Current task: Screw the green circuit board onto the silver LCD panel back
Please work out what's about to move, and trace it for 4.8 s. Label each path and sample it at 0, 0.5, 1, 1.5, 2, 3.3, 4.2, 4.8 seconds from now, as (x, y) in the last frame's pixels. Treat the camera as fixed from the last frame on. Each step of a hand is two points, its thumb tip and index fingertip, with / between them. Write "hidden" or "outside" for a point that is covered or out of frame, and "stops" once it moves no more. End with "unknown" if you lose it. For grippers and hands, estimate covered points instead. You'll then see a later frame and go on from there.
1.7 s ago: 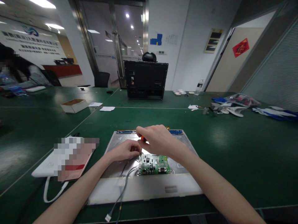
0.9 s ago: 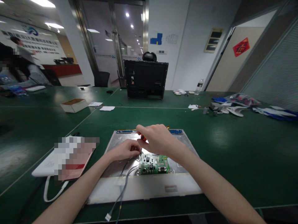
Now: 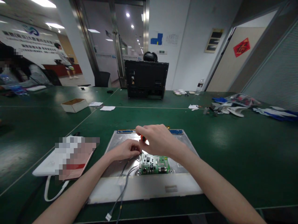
right hand: (143, 140)/(140, 137) (142, 141)/(140, 137) (138, 138)/(143, 136) (136, 141)/(141, 137) (141, 142)/(139, 137) (142, 139)/(140, 136) (141, 143)/(138, 136) (140, 142)/(138, 137)

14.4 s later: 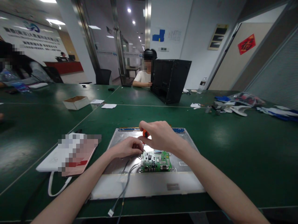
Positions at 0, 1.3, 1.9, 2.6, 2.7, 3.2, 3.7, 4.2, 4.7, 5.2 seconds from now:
orange-handled screwdriver: (146, 135) (145, 133) (149, 130) (150, 129) (150, 129) (153, 127) (153, 128) (153, 129) (151, 139) (146, 151)
left hand: (142, 153)/(142, 153) (142, 153)/(142, 153) (141, 143)/(143, 142) (142, 145)/(144, 144) (143, 145)/(144, 146) (139, 141)/(141, 144) (141, 170)/(145, 173) (141, 173)/(145, 171) (139, 171)/(144, 174) (140, 171)/(144, 174)
right hand: (142, 136)/(143, 132) (143, 135)/(142, 130) (145, 131)/(146, 126) (146, 131)/(147, 127) (145, 131)/(147, 127) (149, 128)/(151, 124) (148, 130)/(150, 125) (147, 133)/(149, 128) (145, 146)/(145, 138) (141, 158)/(139, 152)

